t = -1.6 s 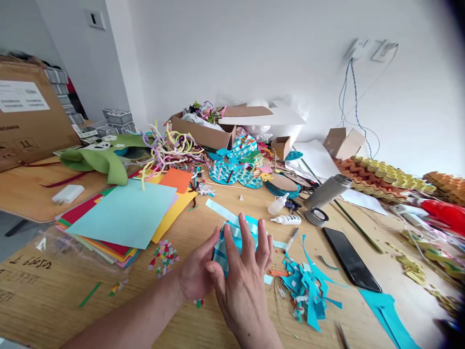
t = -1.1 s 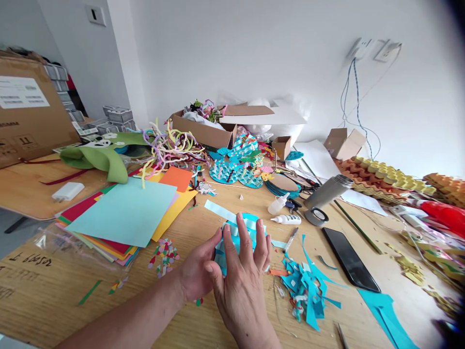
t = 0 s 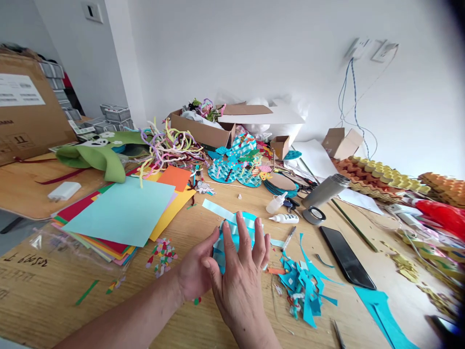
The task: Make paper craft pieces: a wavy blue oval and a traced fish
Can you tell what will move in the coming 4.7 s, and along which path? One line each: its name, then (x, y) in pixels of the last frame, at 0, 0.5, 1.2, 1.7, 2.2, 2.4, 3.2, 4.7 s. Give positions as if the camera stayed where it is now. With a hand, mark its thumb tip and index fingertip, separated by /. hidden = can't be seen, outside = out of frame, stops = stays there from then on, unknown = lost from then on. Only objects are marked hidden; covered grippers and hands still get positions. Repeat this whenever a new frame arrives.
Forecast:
left hand: (221, 229)/(245, 230) (220, 230)/(245, 230) (220, 231)/(244, 230) (220, 229)/(242, 229) (213, 223)/(235, 224) stops
right hand: (209, 253)/(222, 226) (202, 252)/(220, 224) (201, 251)/(219, 226) (201, 251)/(219, 223) (304, 267)/(278, 227) (256, 266)/(248, 226) (237, 259)/(242, 228) (233, 255)/(241, 229)

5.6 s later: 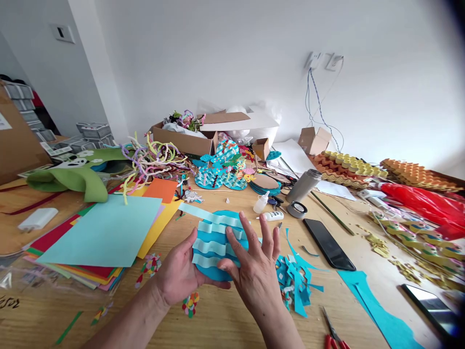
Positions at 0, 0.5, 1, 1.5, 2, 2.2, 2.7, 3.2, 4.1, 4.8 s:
right hand: (218, 259)/(226, 232) (221, 259)/(226, 232) (205, 273)/(214, 232) (201, 268)/(214, 234) (206, 265)/(216, 232) (207, 264)/(216, 233) (209, 262)/(216, 232) (239, 241)/(235, 233) (220, 252)/(223, 235) (208, 258)/(217, 236)

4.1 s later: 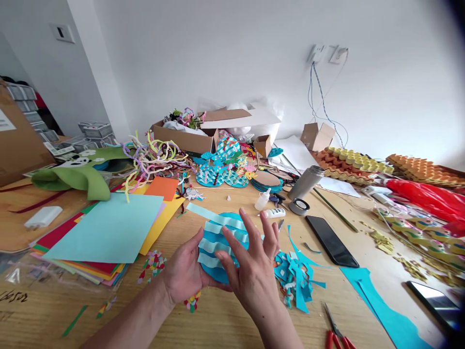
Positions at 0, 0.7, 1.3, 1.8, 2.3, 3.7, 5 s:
blue cardboard disc with wavy paper strips: (225, 247) (224, 246) (224, 243) (219, 278) (217, 276) (220, 264) (211, 237)
left hand: (207, 231)/(226, 232) (206, 231)/(226, 234) (202, 226)/(219, 226) (206, 232)/(218, 239) (200, 224)/(216, 230) (209, 233)/(218, 228) (190, 219)/(200, 214)
right hand: (221, 249)/(224, 232) (209, 254)/(218, 233) (275, 223)/(261, 219) (258, 228)/(242, 244) (241, 244)/(246, 265) (234, 246)/(235, 224) (248, 233)/(236, 241)

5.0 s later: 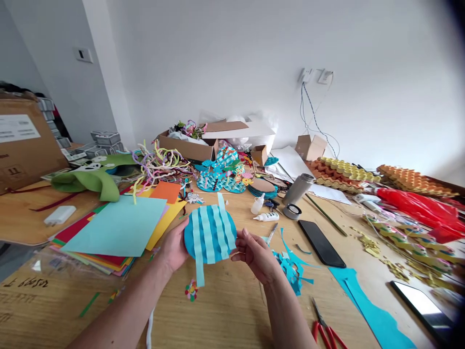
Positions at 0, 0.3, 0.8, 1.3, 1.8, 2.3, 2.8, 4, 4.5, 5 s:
blue cardboard disc with wavy paper strips: (210, 234) (207, 221) (215, 225) (218, 232) (217, 237) (217, 237) (220, 242) (218, 237) (216, 222) (221, 218)
red-handled scissors: (322, 324) (322, 324) (322, 324) (322, 324) (322, 324) (322, 324) (322, 324) hidden hidden (333, 281)
left hand: (192, 218)/(201, 215) (186, 214)/(195, 208) (188, 213)/(199, 210) (198, 222)/(200, 227) (197, 222)/(198, 226) (195, 219)/(197, 224) (199, 223)/(199, 231) (197, 222)/(199, 224) (194, 219)/(196, 216) (199, 223)/(201, 219)
right hand: (242, 229)/(232, 237) (232, 236)/(225, 243) (236, 233)/(236, 243) (242, 231)/(243, 240) (242, 232)/(243, 240) (243, 231)/(243, 240) (246, 233)/(247, 241) (296, 267)/(293, 274) unknown

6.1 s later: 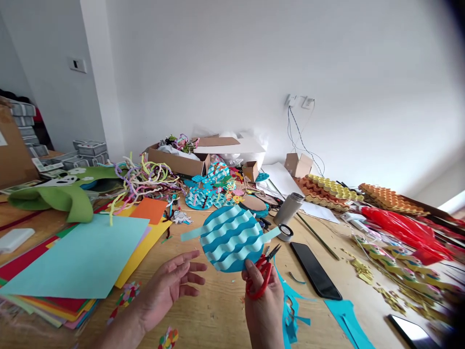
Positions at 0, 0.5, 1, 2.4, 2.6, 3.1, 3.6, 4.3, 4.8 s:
blue cardboard disc with wavy paper strips: (232, 238) (239, 237) (207, 250) (195, 254) (195, 253) (195, 255) (195, 256) stops
red-handled scissors: (262, 269) (268, 269) (232, 285) (244, 268) (245, 270) (243, 270) stops
left hand: (191, 262)/(200, 253) (168, 242)/(172, 250) (194, 283)/(211, 277) (172, 248)/(172, 236) (172, 248)/(173, 239) (175, 248)/(175, 241) stops
right hand: (250, 261)/(255, 268) (256, 258)/(262, 265) (221, 275)/(226, 281) (236, 266)/(233, 270) (236, 270)/(235, 273) (228, 276)/(232, 274) stops

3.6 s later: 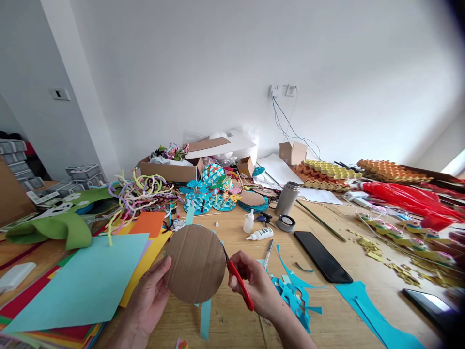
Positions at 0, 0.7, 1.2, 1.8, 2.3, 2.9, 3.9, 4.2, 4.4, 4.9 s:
blue cardboard disc with wavy paper strips: (195, 264) (197, 264) (197, 265) (197, 266) (196, 265) (197, 266) (198, 266) (195, 264) (196, 271) (196, 277)
red-handled scissors: (235, 270) (236, 272) (236, 274) (237, 274) (240, 270) (235, 272) (237, 273) (240, 272) (241, 275) (240, 281)
right hand: (222, 281)/(232, 277) (224, 276)/(236, 277) (223, 278)/(235, 278) (224, 278)/(235, 278) (228, 273)/(240, 273) (222, 277)/(236, 277) (222, 276)/(238, 278) (226, 275)/(238, 277) (227, 278)/(241, 279) (224, 287)/(241, 283)

